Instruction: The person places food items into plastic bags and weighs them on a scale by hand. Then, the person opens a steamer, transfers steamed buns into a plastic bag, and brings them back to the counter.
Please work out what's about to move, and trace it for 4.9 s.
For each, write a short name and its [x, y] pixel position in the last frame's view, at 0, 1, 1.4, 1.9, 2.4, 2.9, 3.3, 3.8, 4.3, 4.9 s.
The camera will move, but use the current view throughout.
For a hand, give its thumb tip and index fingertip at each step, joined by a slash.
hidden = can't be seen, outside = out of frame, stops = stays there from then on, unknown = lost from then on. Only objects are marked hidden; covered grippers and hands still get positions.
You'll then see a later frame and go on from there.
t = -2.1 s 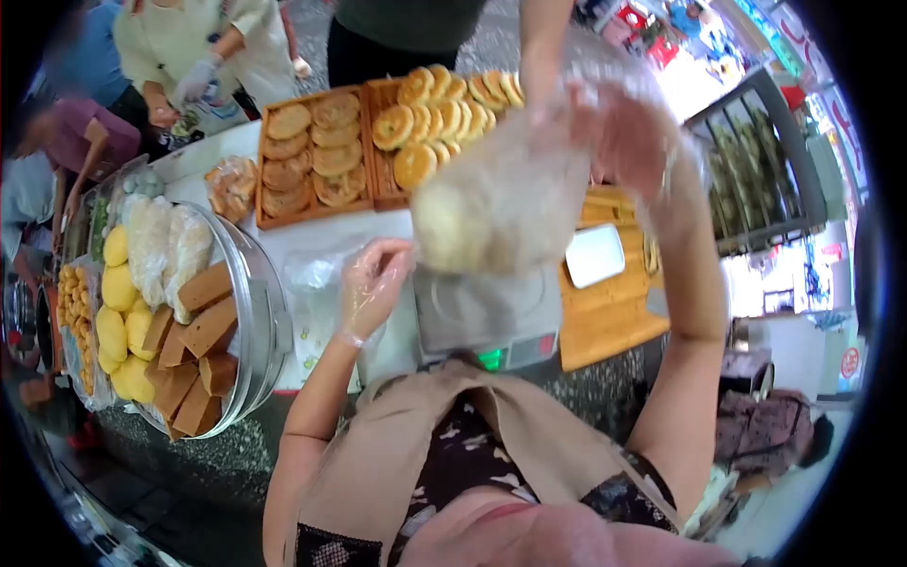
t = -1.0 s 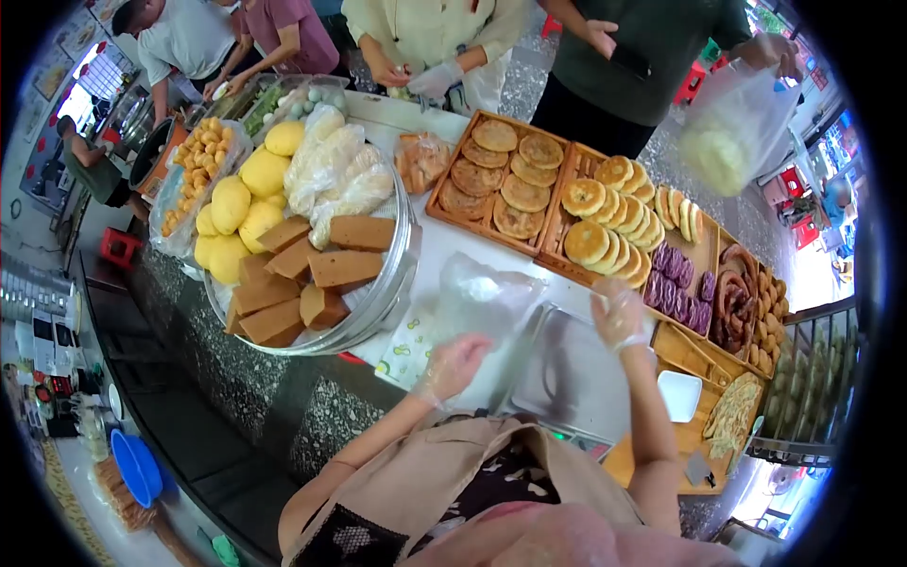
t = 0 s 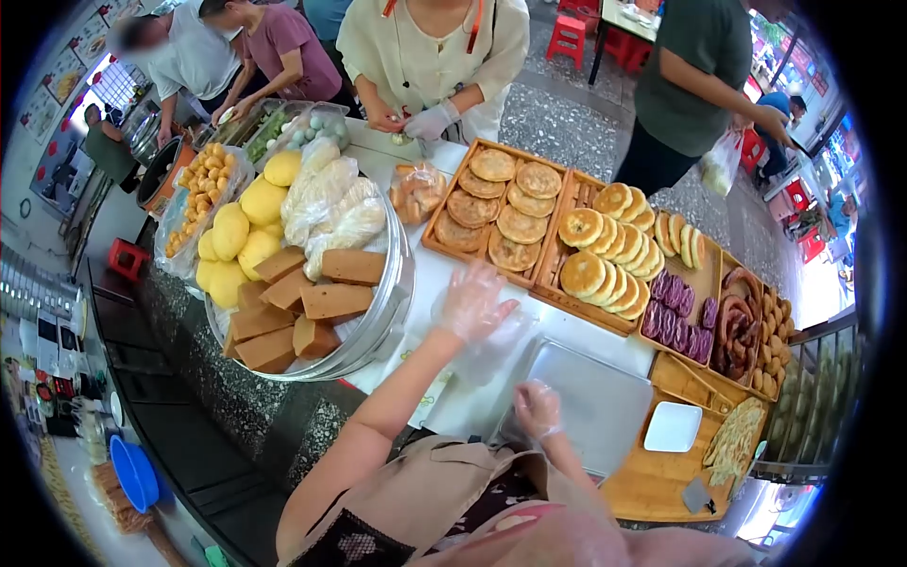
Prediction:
left hand: [513, 304]/[500, 281] [508, 301]/[499, 289] [514, 307]/[502, 295] [505, 305]/[494, 304] [506, 305]/[494, 302] [505, 307]/[493, 304] [501, 304]/[492, 299] stops
right hand: [518, 394]/[519, 390] [686, 283]/[623, 340] [686, 277]/[611, 334] [569, 316]/[502, 328] [493, 424]/[524, 276] [516, 421]/[551, 286] [527, 426]/[556, 315] [564, 433]/[600, 364] [546, 438]/[571, 368] [531, 430]/[548, 369]

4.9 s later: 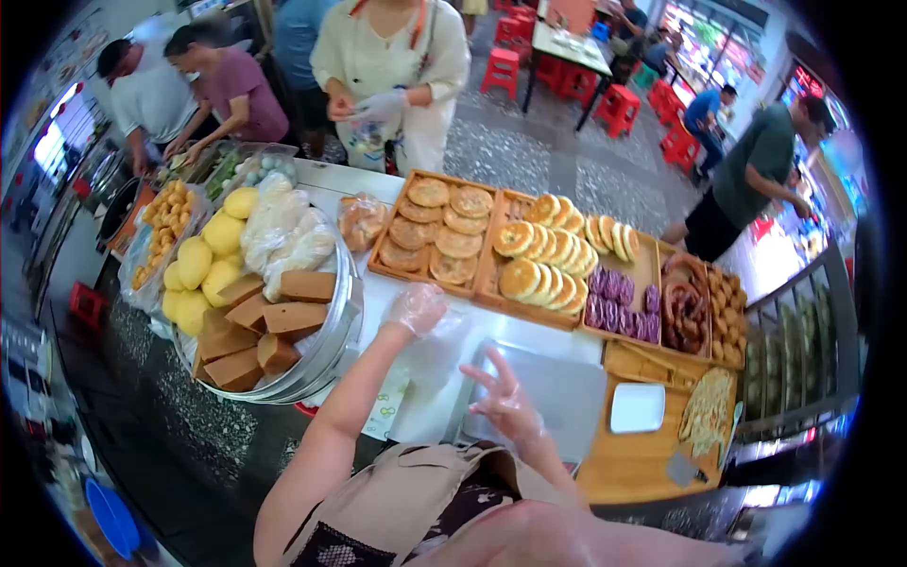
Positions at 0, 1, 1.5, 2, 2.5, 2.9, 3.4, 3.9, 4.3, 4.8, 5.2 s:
wooden tongs: hidden hidden hidden [121, 220] [115, 215] [153, 237] hidden hidden hidden hidden hidden
left hand: [443, 303]/[437, 299] [142, 291]/[135, 281] [160, 235]/[156, 233] [102, 209]/[99, 210] [91, 192]/[93, 189] [148, 231]/[143, 235] [148, 219]/[138, 214] [214, 265]/[197, 227] [344, 373]/[347, 335] [333, 357]/[338, 333] [333, 360]/[336, 338]
right hand: [484, 406]/[491, 351] [442, 371]/[428, 354] [319, 342]/[312, 329] [306, 333]/[299, 322] [314, 333]/[304, 322] [322, 330]/[312, 323] [323, 330]/[315, 326] [404, 368]/[392, 359] [441, 382]/[426, 375] [427, 386]/[414, 379] [421, 386]/[411, 381]

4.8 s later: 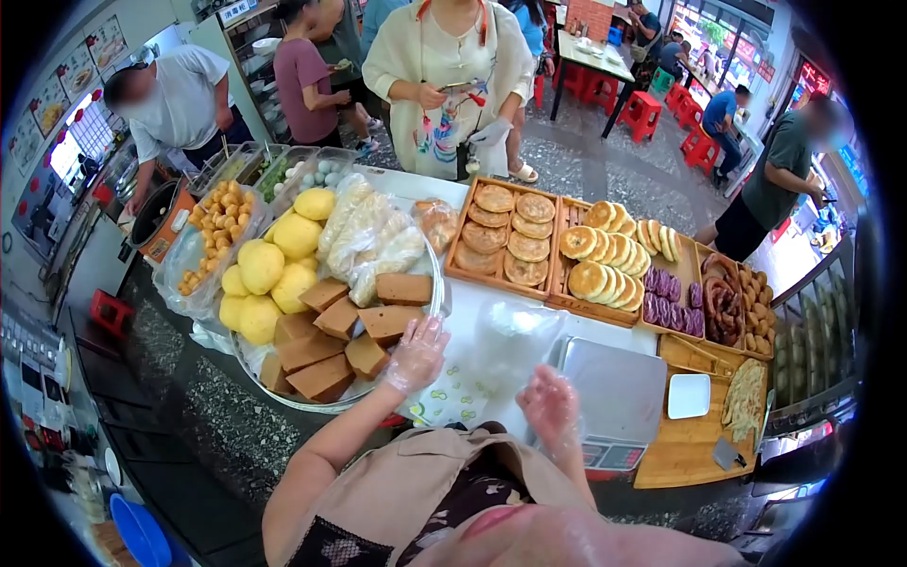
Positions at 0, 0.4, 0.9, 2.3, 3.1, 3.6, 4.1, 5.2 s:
left hand: [441, 358]/[446, 334] [441, 362]/[445, 339] [442, 364]/[445, 343] [439, 362]/[441, 345] [441, 359]/[443, 342] [441, 363]/[444, 344] [441, 359]/[443, 342] [569, 419]/[582, 401]
right hand: [553, 375]/[540, 370] [546, 376]/[536, 372] [543, 371]/[531, 367] [526, 376]/[509, 370] [534, 366]/[525, 366] [523, 358]/[510, 356] [499, 350]/[483, 346] [673, 458]/[667, 455]

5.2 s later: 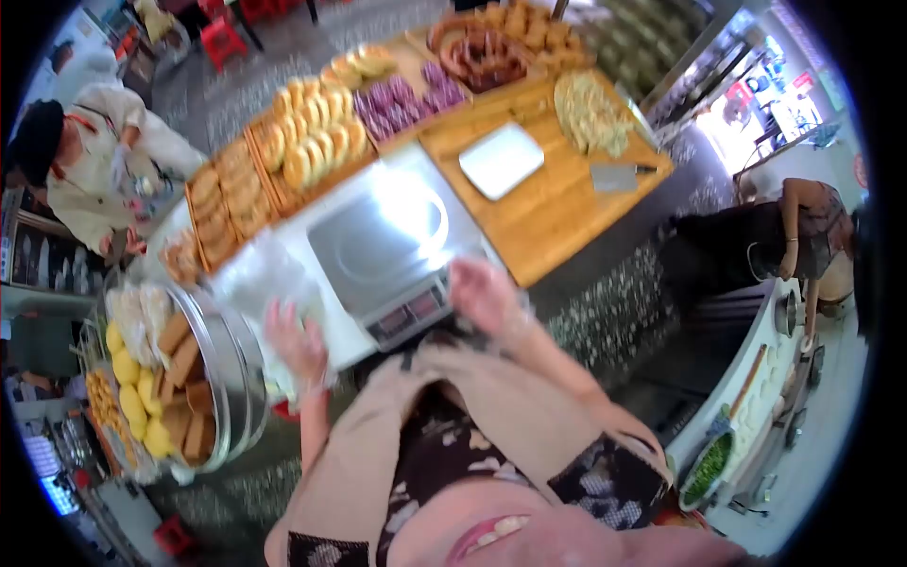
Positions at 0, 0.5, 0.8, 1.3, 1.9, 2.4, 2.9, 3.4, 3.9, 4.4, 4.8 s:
left hand: [307, 323]/[292, 303] [374, 356]/[369, 338] [347, 350]/[343, 336] [336, 298]/[326, 292] [329, 279]/[333, 275] [327, 277]/[338, 277] [331, 316]/[346, 317] stops
right hand: [468, 262]/[452, 266] [497, 186]/[493, 194] [504, 198]/[504, 200] [484, 202]/[488, 221] [461, 211]/[466, 214] [465, 208]/[462, 207] [491, 209]/[480, 239] [485, 212]/[484, 239] stops

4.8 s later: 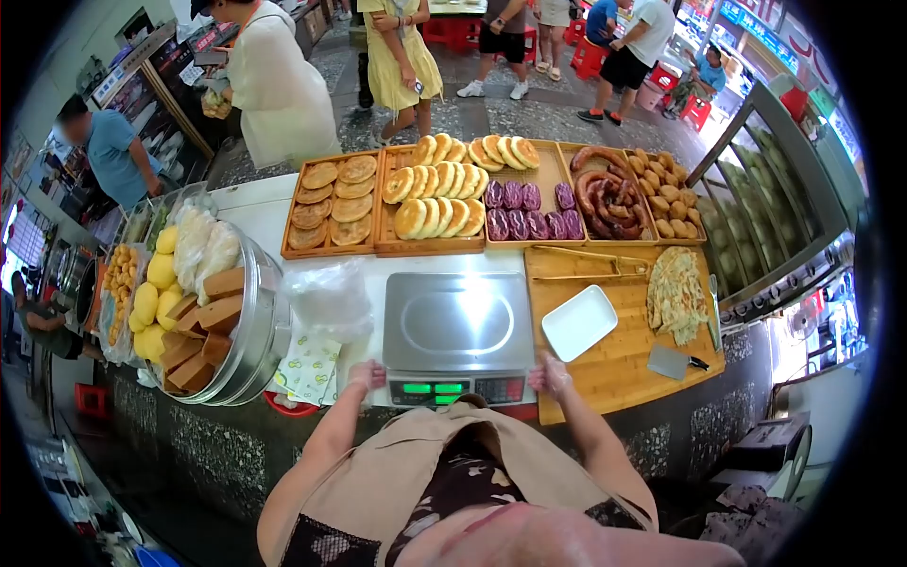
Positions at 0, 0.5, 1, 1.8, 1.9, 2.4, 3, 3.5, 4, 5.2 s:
right hand: [546, 351]/[534, 370] [547, 351]/[534, 369] [546, 347]/[533, 368] [560, 353]/[535, 364] [559, 353]/[536, 364] [555, 351]/[537, 364] [560, 359]/[552, 366] [563, 363]/[551, 368] [563, 364]/[550, 372] [586, 182]/[627, 168]

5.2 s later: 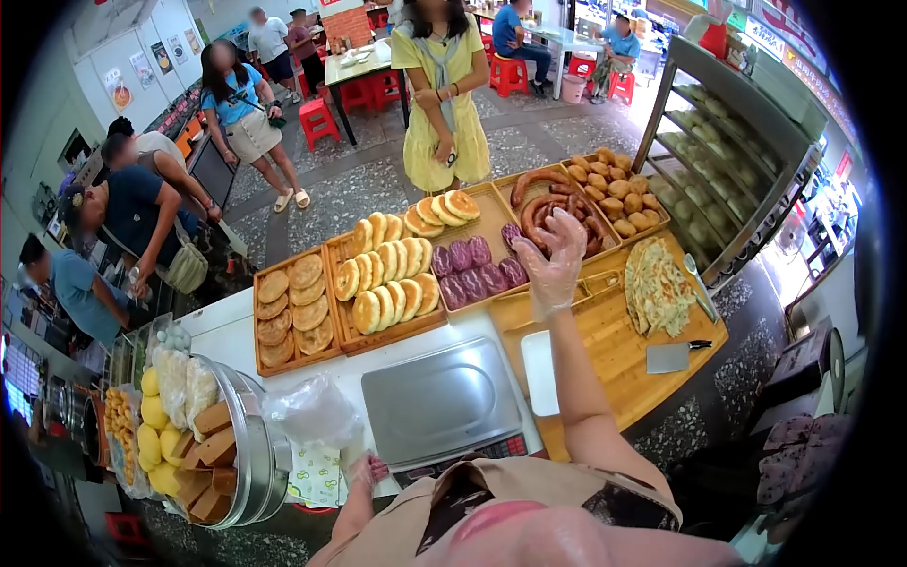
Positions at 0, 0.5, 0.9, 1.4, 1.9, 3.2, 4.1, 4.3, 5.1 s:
left hand: [370, 452]/[374, 461] [370, 451]/[375, 460] [369, 448]/[377, 459] [370, 448]/[375, 459] [370, 447]/[380, 457] [370, 448]/[377, 459] [365, 446]/[377, 457] [354, 454]/[372, 460] [513, 460]/[517, 466]
right hand: [516, 246]/[556, 215] [515, 231]/[551, 217] [534, 237]/[568, 228] [479, 342]/[494, 338] [437, 417]/[447, 420] [555, 232]/[560, 245] [489, 315]/[532, 284] [454, 366]/[482, 329] [464, 414]/[527, 359]

